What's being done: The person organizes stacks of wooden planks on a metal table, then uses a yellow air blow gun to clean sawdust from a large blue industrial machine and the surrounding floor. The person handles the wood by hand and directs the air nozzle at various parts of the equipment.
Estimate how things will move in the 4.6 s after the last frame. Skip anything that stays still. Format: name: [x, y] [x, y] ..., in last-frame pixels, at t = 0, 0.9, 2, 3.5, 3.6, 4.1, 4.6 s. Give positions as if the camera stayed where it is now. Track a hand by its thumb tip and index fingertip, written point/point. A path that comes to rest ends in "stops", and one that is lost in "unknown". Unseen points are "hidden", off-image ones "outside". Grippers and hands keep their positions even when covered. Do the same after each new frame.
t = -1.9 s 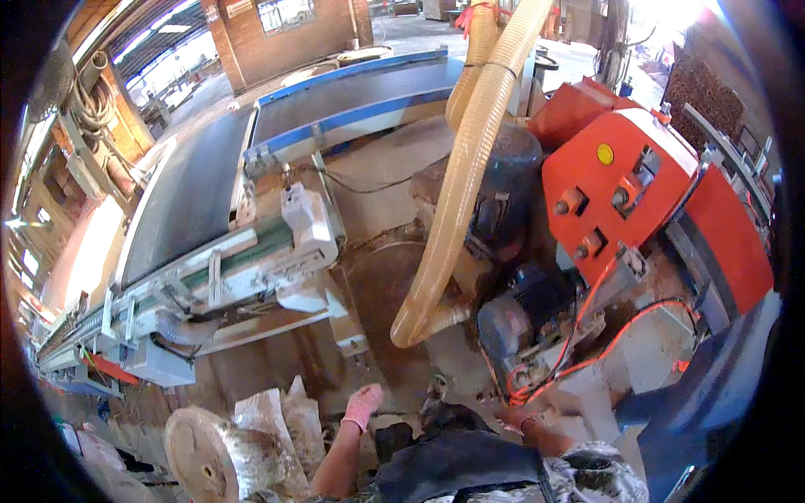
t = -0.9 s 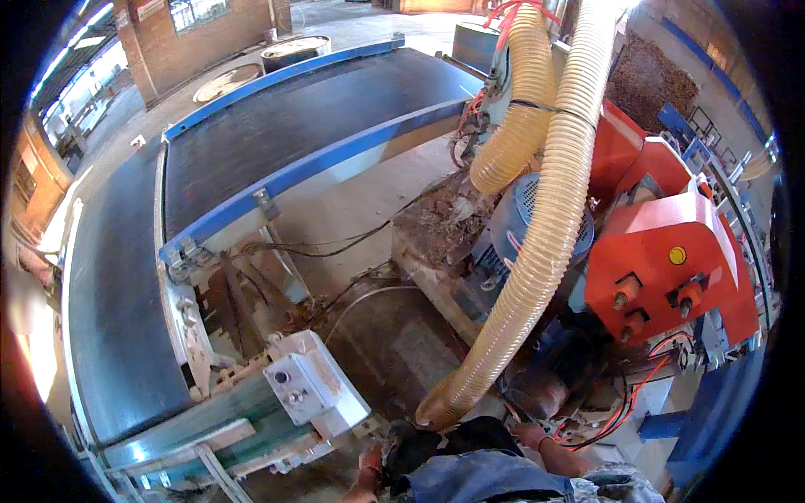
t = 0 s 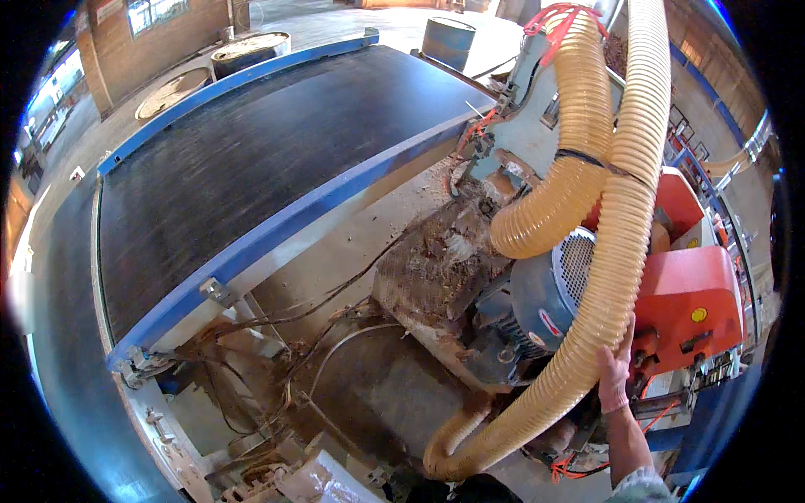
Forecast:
left hand: [377, 469]/[376, 466] [391, 457]/[388, 456] [527, 470]/[519, 472] [638, 476]/[635, 475] [638, 475]/[636, 474] [668, 443]/[663, 445] [671, 445]/[667, 446]
right hand: [603, 350]/[629, 312] [562, 398]/[597, 362] outside outside outside [645, 499]/[642, 499] [669, 477]/[669, 477]

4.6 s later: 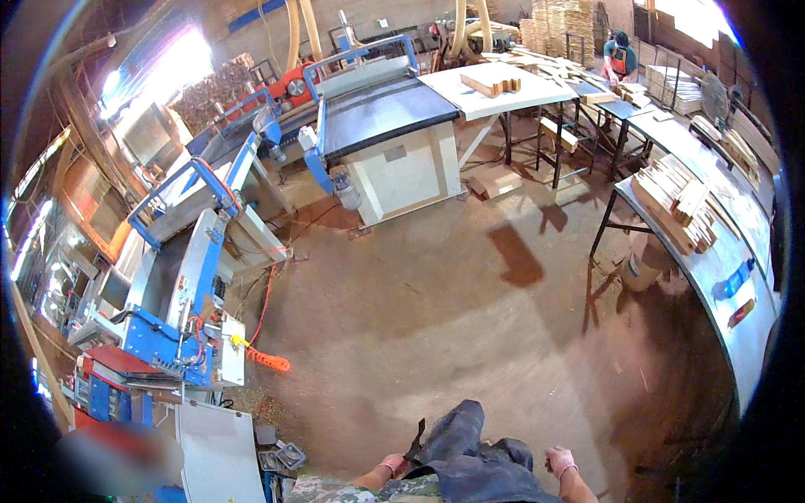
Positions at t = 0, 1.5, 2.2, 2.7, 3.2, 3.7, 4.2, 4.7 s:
left hand: [409, 459]/[410, 459] [519, 231]/[515, 236] [566, 149]/[565, 154] [579, 145]/[578, 150] [614, 130]/[613, 134] [634, 114]/[632, 116] [631, 98]/[626, 93] [635, 102]/[630, 97]
right hand: [546, 458]/[548, 459] [589, 202]/[589, 205] [607, 167]/[609, 176] [629, 151]/[631, 161] [642, 145]/[643, 155] [646, 125]/[651, 132] [642, 106]/[647, 111] [639, 103]/[641, 110]

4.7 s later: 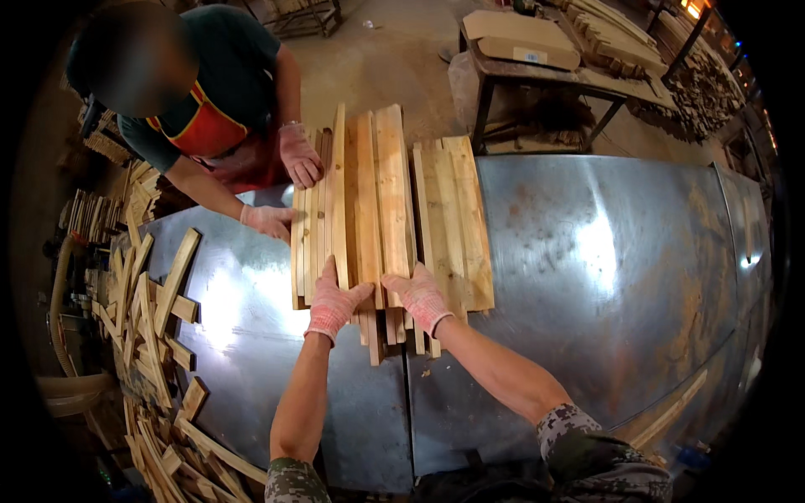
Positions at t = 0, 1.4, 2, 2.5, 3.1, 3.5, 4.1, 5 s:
bundle of wooden planks: [371, 201] [370, 316] [364, 317] [374, 326] [545, 390] [573, 421] [566, 416] [574, 442]
few wooden planks: hidden hidden [396, 313] [395, 335] [602, 400] [607, 450] outside outside
left hand: [369, 290]/[328, 257] [380, 403]/[367, 373] [392, 404]/[368, 365] [406, 400]/[384, 362] [515, 460]/[512, 433] [546, 474]/[541, 455] [553, 462]/[541, 464] [557, 489]/[553, 461]
right hand: [388, 276]/[404, 271] [404, 403]/[404, 364] [411, 397]/[418, 360] [394, 387]/[408, 342] [555, 450]/[546, 427] [564, 470]/[560, 461] outside [594, 502]/[604, 488]

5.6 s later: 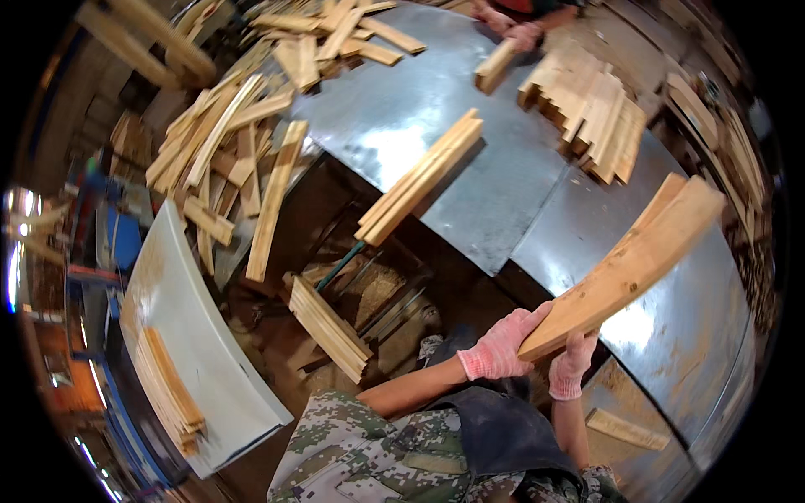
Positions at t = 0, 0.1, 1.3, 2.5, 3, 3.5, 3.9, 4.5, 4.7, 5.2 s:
bundle of wooden planks: [623, 268] [605, 236] [450, 167] [356, 279] [360, 276] [361, 275] [359, 276] [329, 298] [317, 297] [265, 292]
small bundle of wooden planks: [421, 176] [421, 176] [466, 180] [375, 277] [376, 275] [376, 275] [376, 275] [344, 295] hidden hidden
wide knotty wooden plank: hidden hidden hidden [335, 315] [333, 313] [331, 311] [330, 309] [323, 325] [330, 319] [329, 283]
left hand: [534, 363]/[548, 299] [515, 348]/[519, 287] [448, 187]/[431, 184] [387, 305]/[373, 299] [321, 277]/[315, 259] [326, 281]/[315, 265] [352, 349]/[342, 345] [343, 382]/[359, 360] [338, 387]/[361, 355] [350, 385]/[379, 352]
right hand: [576, 335]/[591, 301] [538, 328]/[559, 288] [459, 187]/[470, 182] [384, 300]/[395, 270] [384, 304]/[397, 277] [382, 304]/[398, 277] [375, 294]/[385, 269] [352, 299]/[362, 279] [344, 299]/[342, 307] [332, 284]/[329, 276]

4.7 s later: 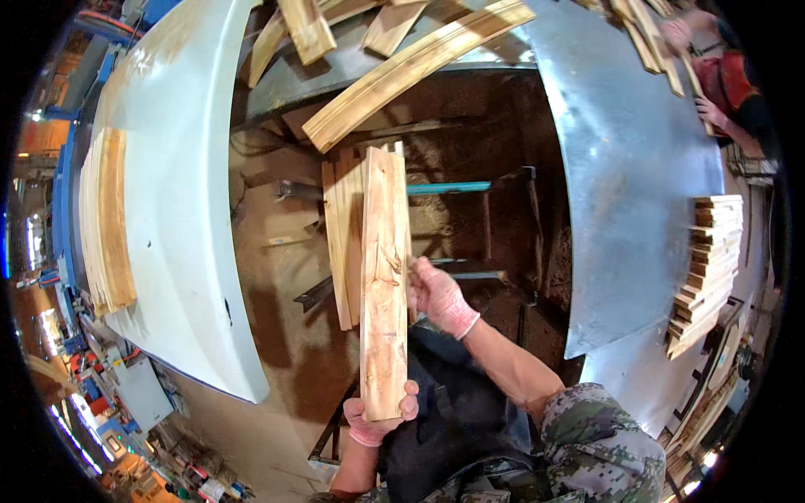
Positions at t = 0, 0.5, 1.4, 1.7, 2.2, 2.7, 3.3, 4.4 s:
bundle of wooden planks: [384, 236] [368, 289] stops
wide knotty wooden plank: [385, 283] [452, 284] [507, 250] [434, 225] [455, 190] [466, 218] [397, 46] hidden
left hand: [358, 404]/[401, 364] [381, 420]/[433, 389] [428, 393]/[400, 348] [372, 375]/[384, 345] [362, 351]/[382, 324] [372, 373]/[391, 335] [302, 244]/[323, 221] [635, 309]/[628, 286]
right hand: [417, 263]/[403, 266] [476, 317]/[459, 271] [514, 253]/[468, 247] [447, 260]/[436, 234] [460, 259]/[453, 221] [481, 258]/[471, 225] [486, 304]/[481, 257] [654, 372]/[654, 375]

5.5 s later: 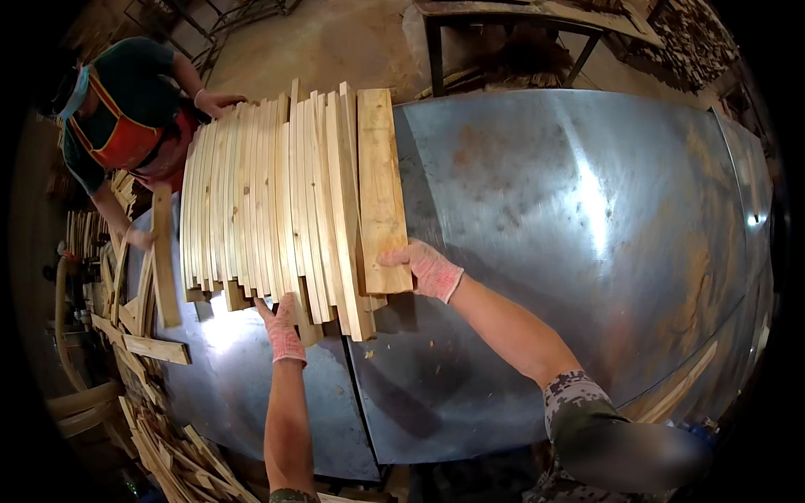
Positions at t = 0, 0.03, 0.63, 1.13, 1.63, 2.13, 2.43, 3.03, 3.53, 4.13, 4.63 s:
large stack of wooden planks: [308, 207] [308, 206] [311, 215] [343, 216] [377, 250] [459, 392] [459, 403] [452, 390] [440, 377] [445, 380] [454, 384]
brownish wooden plank: [382, 190] [383, 189] [367, 203] [401, 183] [445, 226] [534, 400] [531, 417] [545, 411] [577, 454] [610, 489] outside
left hand: [289, 295]/[257, 296] [289, 295]/[258, 295] [279, 290]/[256, 288] [319, 310]/[309, 312] [354, 313]/[327, 295] [418, 442]/[399, 426] [397, 427]/[383, 409] [389, 414]/[372, 393] [383, 403]/[381, 385] [398, 416]/[399, 400] [398, 406]/[385, 394]
right hand: [388, 256]/[379, 246] [387, 257]/[379, 247] [376, 264]/[397, 231] [415, 243]/[426, 217] [448, 249]/[470, 234] [534, 404]/[531, 393] [534, 409]/[529, 403] [553, 400]/[531, 404] [558, 456]/[560, 441] [601, 497]/[608, 492] [582, 476]/[597, 461]

